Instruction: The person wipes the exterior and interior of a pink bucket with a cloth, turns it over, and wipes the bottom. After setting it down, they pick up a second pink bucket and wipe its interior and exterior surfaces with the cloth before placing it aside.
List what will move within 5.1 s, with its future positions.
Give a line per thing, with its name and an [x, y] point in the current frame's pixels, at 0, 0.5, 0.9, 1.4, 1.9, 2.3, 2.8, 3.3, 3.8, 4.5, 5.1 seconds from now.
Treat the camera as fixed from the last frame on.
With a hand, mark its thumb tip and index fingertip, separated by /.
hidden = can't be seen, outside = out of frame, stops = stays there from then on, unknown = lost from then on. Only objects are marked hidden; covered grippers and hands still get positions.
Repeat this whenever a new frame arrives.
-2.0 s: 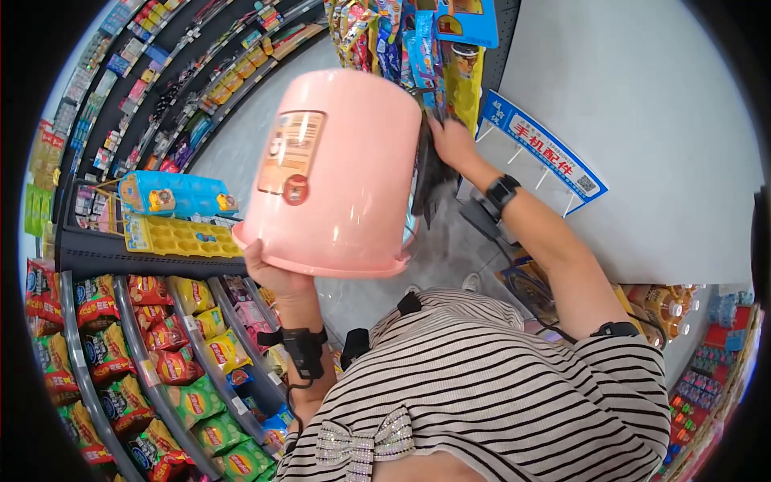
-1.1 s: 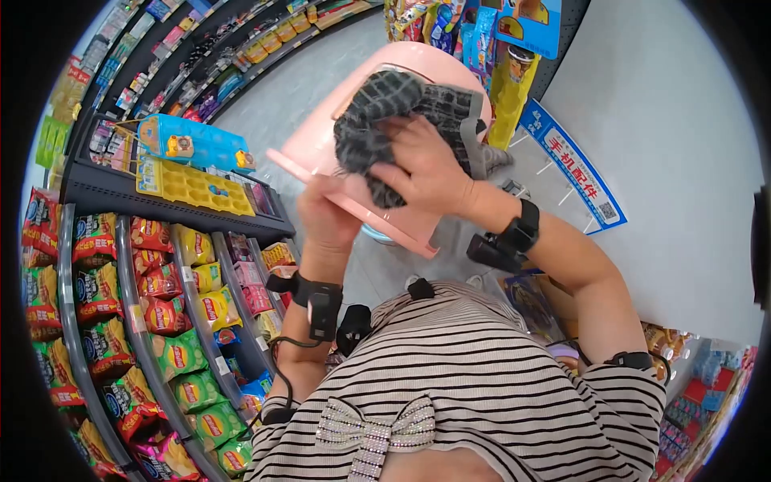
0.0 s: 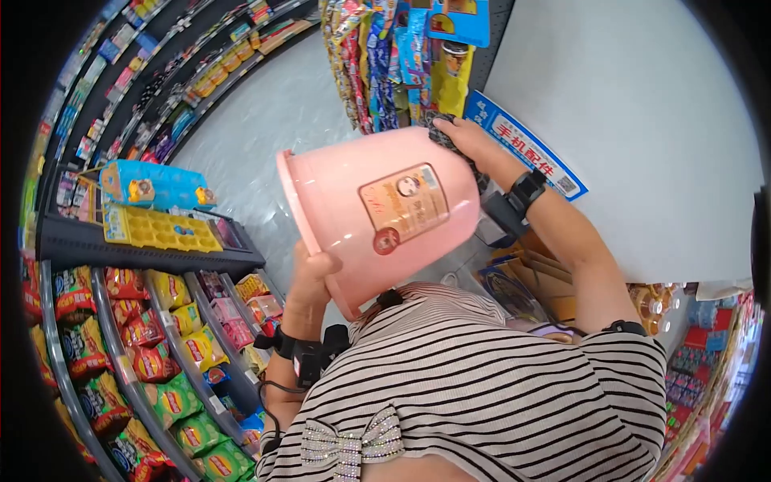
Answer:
pink plastic bucket: [379, 211] [346, 158] [330, 170] [368, 190] [322, 202] [338, 179] [326, 186] [307, 195] [313, 195] [364, 200] [337, 187]
dark gray checked cloth: [453, 142] [444, 179] [479, 175] [352, 155] [335, 121] [329, 184] [434, 185] [405, 183] [327, 186] [390, 120] [417, 115]
left hand: [335, 261]/[343, 220] [291, 210]/[286, 168] [289, 228]/[284, 182] [369, 254]/[381, 220] [377, 260]/[380, 223] [275, 196]/[306, 174] [302, 250]/[301, 217] [341, 223]/[334, 215] [345, 225]/[347, 214] [344, 232]/[344, 218] [327, 249]/[326, 227]
right hand: [435, 121]/[438, 134] [422, 178]/[435, 174] [473, 160]/[469, 146] [336, 157]/[329, 142] [324, 169]/[326, 138] [320, 228]/[311, 210] [420, 139]/[426, 144] [379, 148]/[380, 153] [308, 183]/[296, 171] [370, 53]/[367, 55] [391, 84]/[394, 87]

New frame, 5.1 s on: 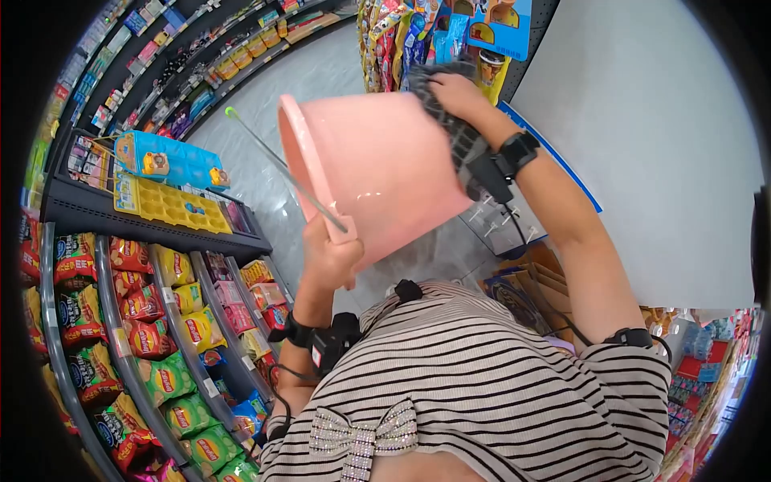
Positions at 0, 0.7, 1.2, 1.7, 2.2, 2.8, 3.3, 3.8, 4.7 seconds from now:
pink plastic bucket: [371, 178] [347, 130] [385, 177] [403, 181] [348, 174] [368, 198] [396, 174] [352, 173] [369, 157]
dark gray checked cloth: [451, 118] [398, 177] [457, 131] [496, 127] [413, 161] [408, 203] [421, 176] [372, 174] [457, 125]
left hand: [354, 239]/[356, 217] [370, 199]/[366, 179] [348, 251]/[358, 218] [346, 233]/[351, 216] [387, 236]/[386, 215] [384, 200]/[357, 168] [301, 220]/[274, 208] [298, 165]/[314, 156] [282, 180]/[304, 157]
right hand: [429, 84]/[430, 88] [400, 159]/[414, 140] [412, 93]/[413, 89] [483, 86]/[488, 98] [369, 129]/[381, 127] [380, 175]/[387, 164] [394, 181]/[410, 162] [364, 232]/[369, 203] [451, 97]/[457, 93]

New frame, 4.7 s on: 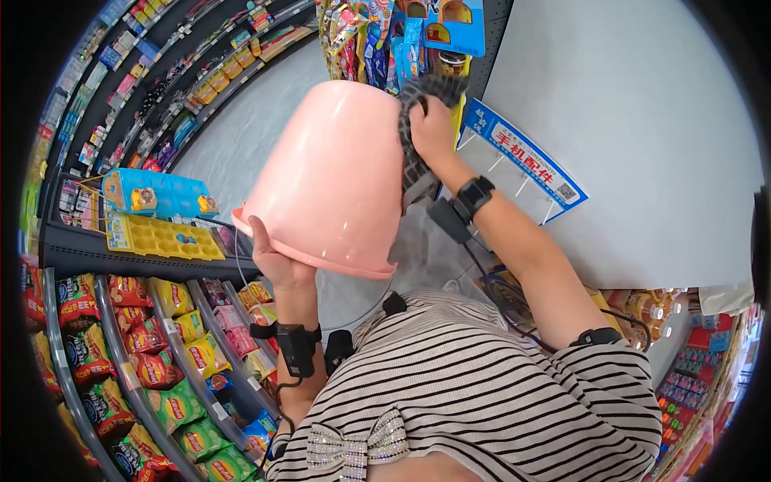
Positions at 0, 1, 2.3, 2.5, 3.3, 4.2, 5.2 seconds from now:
pink plastic bucket: [331, 181] [321, 164] [308, 171] [317, 179] [337, 211] [289, 141] [331, 222]
dark gray checked cloth: [422, 133] [411, 142] [469, 194] [483, 172] [357, 185] [365, 194] [357, 184]
left hand: [250, 216]/[270, 189] [246, 212]/[255, 180] [210, 215]/[227, 200] [223, 204]/[238, 194] [353, 244]/[357, 227] [330, 232]/[329, 201] [303, 175]/[316, 193]
right hand: [412, 105]/[419, 100] [401, 117]/[420, 104] [478, 172]/[479, 166] [490, 144]/[484, 139] [349, 207]/[335, 178] [364, 163]/[374, 155] [316, 218]/[329, 187]

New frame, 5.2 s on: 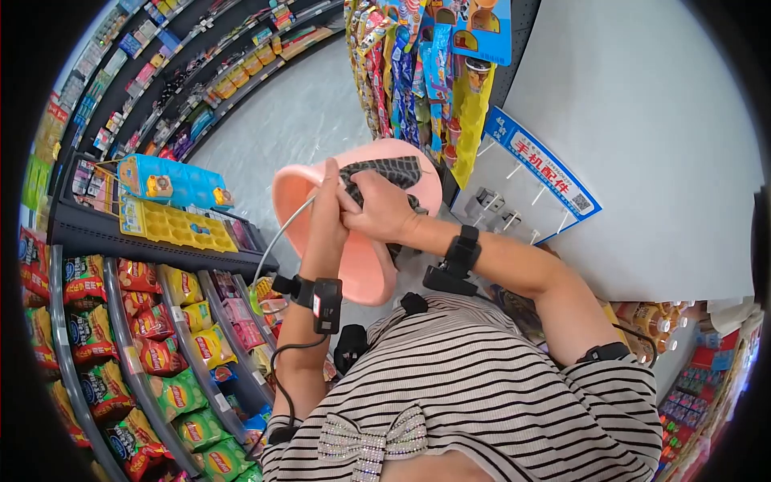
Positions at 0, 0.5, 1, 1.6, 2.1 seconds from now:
pink plastic bucket: [355, 217] [355, 190] [350, 187] [321, 203] [318, 173]
dark gray checked cloth: [383, 181] [442, 170] [475, 126] [467, 161] [398, 249]
left hand: [330, 168]/[342, 187] [326, 237]/[329, 215] [309, 245]/[313, 216] [287, 250]/[284, 228] [349, 257]/[359, 223]
right hand: [342, 212]/[355, 183] [434, 125]/[437, 125] [479, 84]/[474, 86] [442, 134]/[452, 130] [363, 202]/[374, 200]

